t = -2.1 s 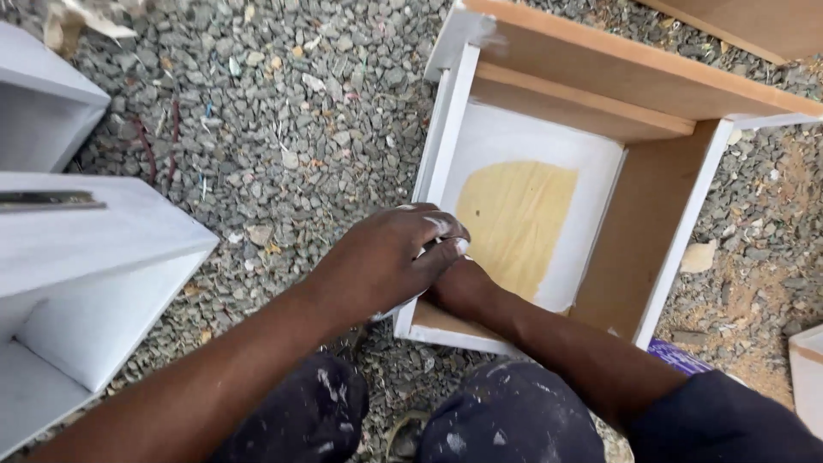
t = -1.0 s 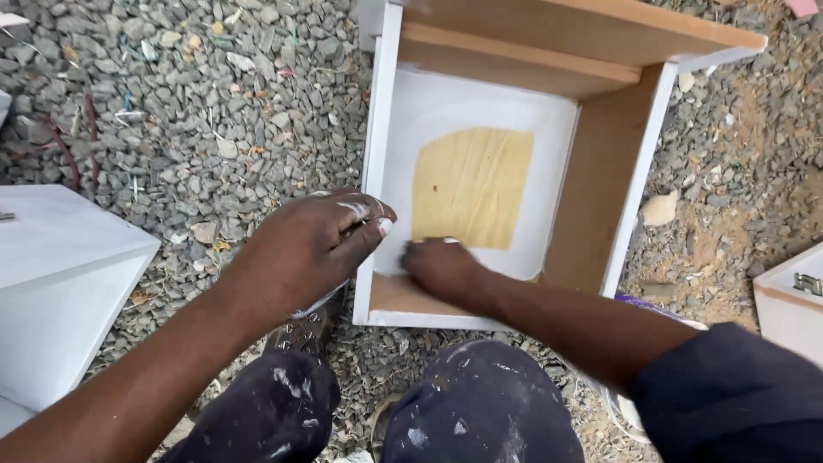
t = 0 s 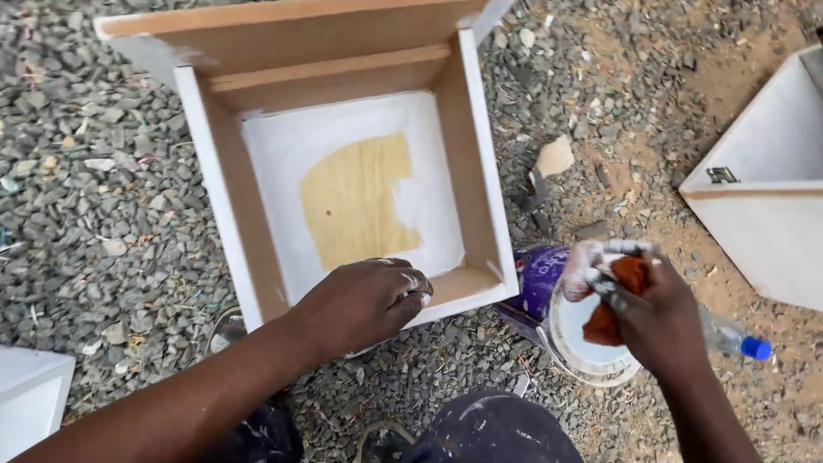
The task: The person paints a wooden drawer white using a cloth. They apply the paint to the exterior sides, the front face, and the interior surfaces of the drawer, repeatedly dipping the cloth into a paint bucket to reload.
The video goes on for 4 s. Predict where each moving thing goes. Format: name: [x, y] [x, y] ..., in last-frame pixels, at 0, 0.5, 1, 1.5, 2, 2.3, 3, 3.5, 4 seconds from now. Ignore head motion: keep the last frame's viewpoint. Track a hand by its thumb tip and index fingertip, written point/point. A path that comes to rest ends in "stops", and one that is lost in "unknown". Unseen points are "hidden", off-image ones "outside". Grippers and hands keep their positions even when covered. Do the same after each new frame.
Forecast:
paint-soaked orange cloth: [607, 289] [603, 310] [614, 321] [586, 304] [421, 208] [425, 218] [382, 273] [424, 247] [402, 130]
left hand: [416, 304]/[414, 302] [498, 324]/[505, 300] [451, 298]/[453, 293] [392, 252]/[392, 249] [300, 259]/[315, 253] [253, 246]/[265, 262] [248, 247]/[267, 238] [233, 263]/[253, 252] [244, 275]/[261, 262]
right hand: [607, 291]/[624, 260] [612, 316]/[607, 310] [625, 311]/[613, 307] [596, 290]/[571, 277] [418, 225]/[420, 220] [426, 220]/[423, 212] [383, 272]/[390, 269] [424, 238]/[426, 240] [402, 153]/[403, 151]

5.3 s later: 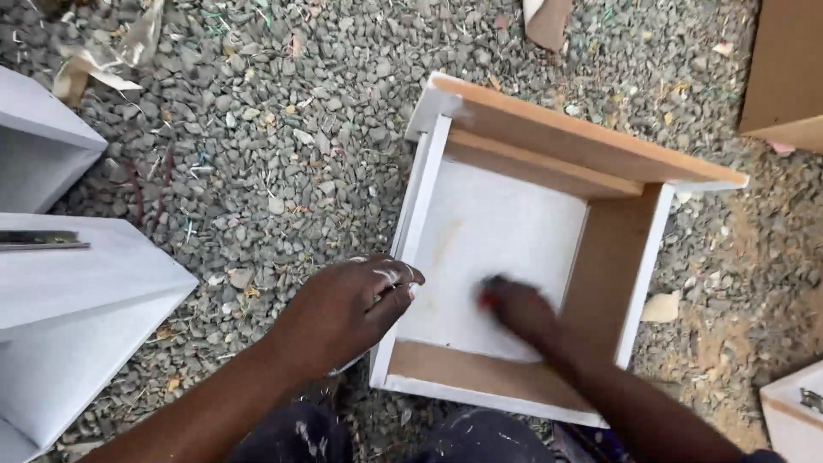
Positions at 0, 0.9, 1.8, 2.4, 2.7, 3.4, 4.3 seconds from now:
wooden drawer, partly painted white: [514, 264] [514, 264] [512, 250] [507, 240] stops
paint-soaked orange cloth: [489, 295] [583, 367] [704, 382] [645, 458] [631, 449] outside [545, 214]
left hand: [411, 280]/[406, 291] [469, 291]/[469, 280] [419, 212]/[381, 219] [534, 434]/[519, 412] [544, 436]/[534, 413] [519, 328]/[506, 320] [465, 216]/[451, 206]
right hand: [485, 294]/[482, 292] [573, 377]/[578, 373] [713, 398]/[711, 379] outside/[640, 455] [629, 455]/[628, 446] outside [562, 204]/[558, 210]

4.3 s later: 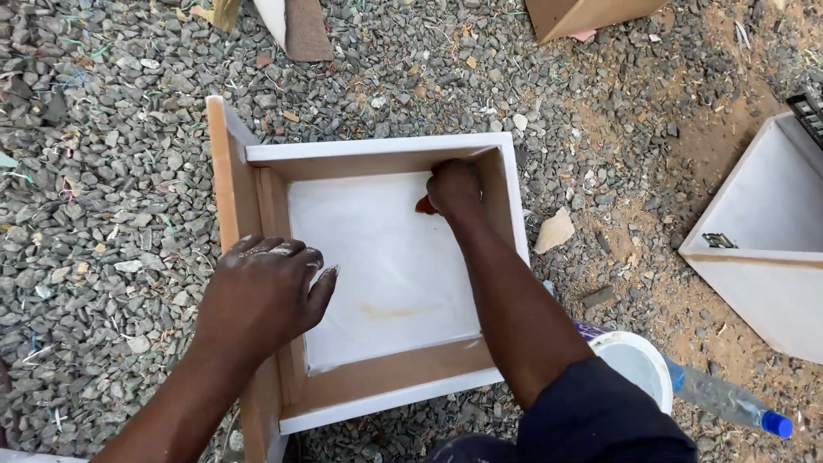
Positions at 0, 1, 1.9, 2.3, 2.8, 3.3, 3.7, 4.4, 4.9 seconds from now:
paint-soaked orange cloth: [427, 203] hidden [356, 321] [456, 298] [608, 373] [611, 374] [620, 393] [622, 377] [621, 372]
left hand: [321, 276]/[309, 271] [313, 263]/[301, 277] [321, 261]/[306, 275] [350, 265]/[332, 281] [488, 397]/[482, 370] [476, 386]/[472, 365] [472, 380]/[468, 368] [458, 375]/[456, 362] [459, 378]/[456, 368]
right hand: [435, 187]/[436, 193] [374, 230]/[371, 230] [369, 315]/[373, 297] [457, 312]/[460, 278] [610, 380]/[611, 364] [623, 356]/[609, 361] [624, 377]/[609, 372] [624, 367]/[619, 354] [626, 358]/[613, 354]

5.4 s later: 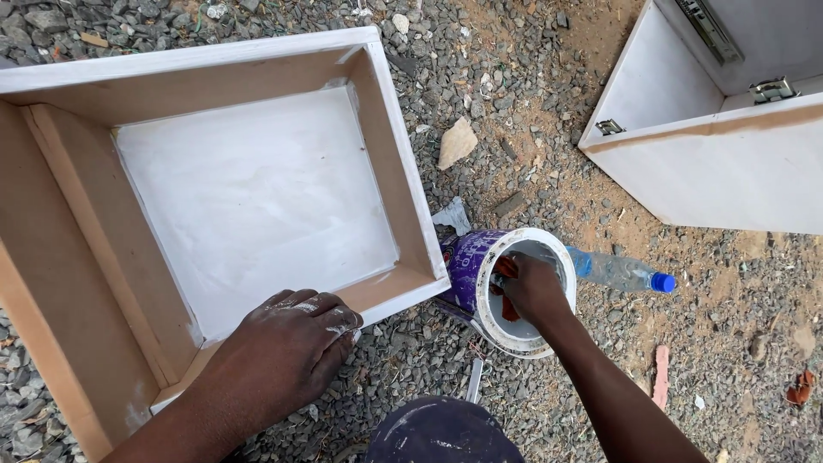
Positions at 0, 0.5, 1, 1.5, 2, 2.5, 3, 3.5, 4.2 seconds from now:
paint-soaked orange cloth: [507, 280] [520, 317] [519, 310] [366, 38] [374, 85] [424, 153] [433, 292] [328, 110] [325, 98]
left hand: [347, 342]/[346, 330] [295, 299]/[297, 290] [129, 262]/[127, 262] [161, 282]/[128, 273] [160, 278]/[132, 276] [144, 270]/[107, 281] [151, 266]/[114, 287] [144, 283]/[130, 278] [139, 288]/[123, 280]
right hand: [505, 281]/[502, 272] [517, 295]/[505, 304] [511, 310]/[505, 296] [374, 38]/[366, 29] [380, 88]/[390, 74] [427, 146]/[414, 138] [445, 316]/[449, 266] [344, 123]/[362, 122] [346, 100]/[350, 91]

